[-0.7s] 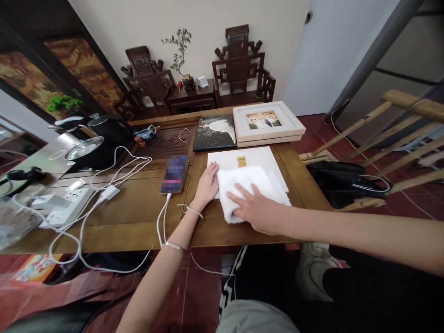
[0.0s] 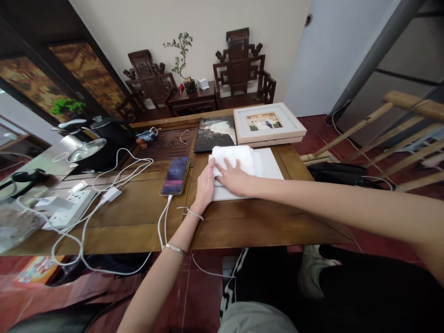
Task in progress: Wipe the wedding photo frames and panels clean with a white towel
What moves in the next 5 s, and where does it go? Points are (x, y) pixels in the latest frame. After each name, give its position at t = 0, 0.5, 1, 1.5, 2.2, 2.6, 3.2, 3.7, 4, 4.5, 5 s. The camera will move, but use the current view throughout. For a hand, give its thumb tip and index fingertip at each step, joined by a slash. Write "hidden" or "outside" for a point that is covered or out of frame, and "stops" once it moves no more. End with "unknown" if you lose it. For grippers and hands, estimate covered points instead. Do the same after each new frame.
white towel: (234, 162) (251, 183) (236, 160) (263, 156) (273, 173) (244, 159) (257, 190) (249, 157) (249, 153) (276, 164) (282, 177)
left hand: (211, 167)/(216, 159) (222, 174)/(224, 166) (230, 183)/(229, 172) (221, 180)/(223, 170) (221, 178)/(222, 169) (221, 178)/(222, 167) stops
right hand: (227, 182)/(217, 179) (259, 202)/(241, 205) (230, 164)/(222, 168) (259, 156)/(249, 160) (281, 186)/(267, 191) (243, 173)/(229, 172) (270, 208)/(248, 212) (263, 169)/(249, 173) (253, 158)/(242, 162) (288, 172)/(276, 177) (290, 182)/(275, 187)

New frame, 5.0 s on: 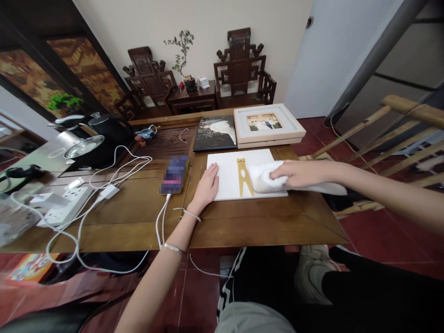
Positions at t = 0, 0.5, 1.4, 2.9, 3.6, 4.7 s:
white towel: (281, 178) (253, 152) (243, 175) (232, 154) (274, 186) (271, 177)
right hand: (289, 182)/(274, 187) (252, 152)/(240, 154) (249, 191)/(237, 192) (233, 153)/(225, 154) (286, 206)/(267, 208) (287, 187)/(275, 192)

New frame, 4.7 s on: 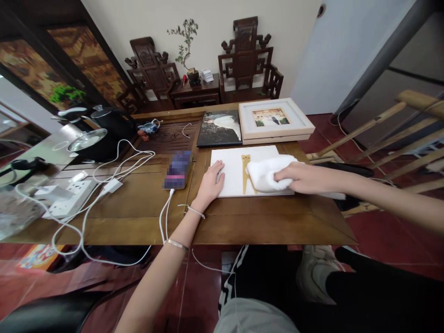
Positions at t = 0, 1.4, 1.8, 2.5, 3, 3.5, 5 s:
white towel: (277, 175) (257, 190) (249, 163) (246, 160) (248, 155) (286, 173) (281, 177)
white wedding photo panel of a couple: (248, 171) (248, 171) (248, 171) (248, 171) (248, 171) (249, 170) (261, 171)
left hand: (222, 174)/(227, 165) (220, 173)/(226, 165) (221, 171)/(226, 163) (220, 169)/(224, 163) (221, 173)/(226, 166) (220, 173)/(215, 160) (236, 204)/(238, 196)
right hand: (295, 185)/(282, 190) (260, 209)/(241, 210) (250, 178)/(237, 178) (253, 172)/(240, 175) (246, 156)/(238, 160) (292, 188)/(275, 188) (281, 134)/(281, 133)

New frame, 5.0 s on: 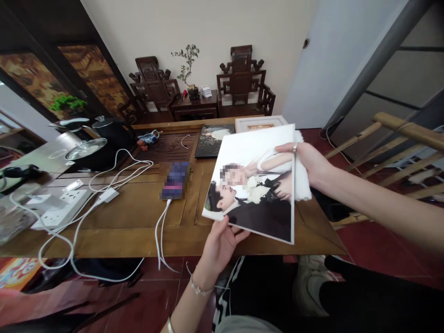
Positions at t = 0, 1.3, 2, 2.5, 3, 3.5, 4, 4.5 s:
white wedding photo panel of a couple: (255, 183) (204, 145) (204, 137) (205, 134) (206, 141) (212, 141) (214, 143) (216, 143)
dark wedding photo panel of a bride: (214, 141) hidden (216, 154) (219, 156) (214, 179) (217, 193) (216, 198) (217, 199)
left hand: (232, 214)/(233, 206) (207, 151)/(206, 147) (213, 148)/(212, 147) (207, 157)/(208, 155) (203, 190)/(204, 187) (206, 217)/(206, 211) (211, 232)/(202, 219) (209, 233)/(201, 221)
right hand: (272, 150)/(272, 148) (233, 150)/(216, 146) (233, 143)/(215, 139) (234, 142)/(216, 136) (228, 147)/(214, 143) (228, 147)/(217, 142) (230, 157)/(223, 149) (228, 160)/(225, 151)

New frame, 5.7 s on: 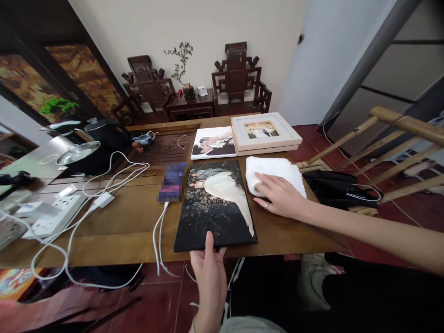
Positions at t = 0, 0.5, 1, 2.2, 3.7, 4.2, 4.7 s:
white towel: (275, 178) (284, 164) (313, 160) (307, 169) (271, 181) (282, 162) (293, 149)
dark wedding photo panel of a bride: (215, 202) (213, 215) (233, 207) (242, 185) (246, 184) stops
left hand: (210, 230)/(202, 225) (192, 240)/(185, 228) (203, 210)/(202, 204) (216, 180)/(211, 181) (256, 160)/(258, 165) (265, 144)/(259, 133) (244, 168)/(239, 159)
right hand: (256, 198)/(255, 191) (281, 154)/(289, 160) (328, 113)/(325, 135) (303, 143)/(320, 147) (277, 167)/(264, 150) (293, 151)/(296, 147) (295, 147)/(303, 130)

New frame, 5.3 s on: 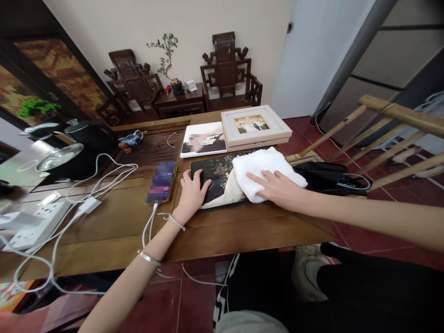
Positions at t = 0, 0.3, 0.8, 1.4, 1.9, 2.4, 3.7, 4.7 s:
white towel: (266, 172) (262, 169) (265, 159) (271, 173) (262, 153) (282, 196) (252, 197) (241, 176)
right hand: (266, 189)/(256, 191) (276, 184)/(253, 188) (277, 174)/(256, 176) (284, 186)/(265, 190) (273, 163)/(262, 165) (300, 220)/(275, 225) (256, 217)/(233, 219) (247, 192)/(226, 195)

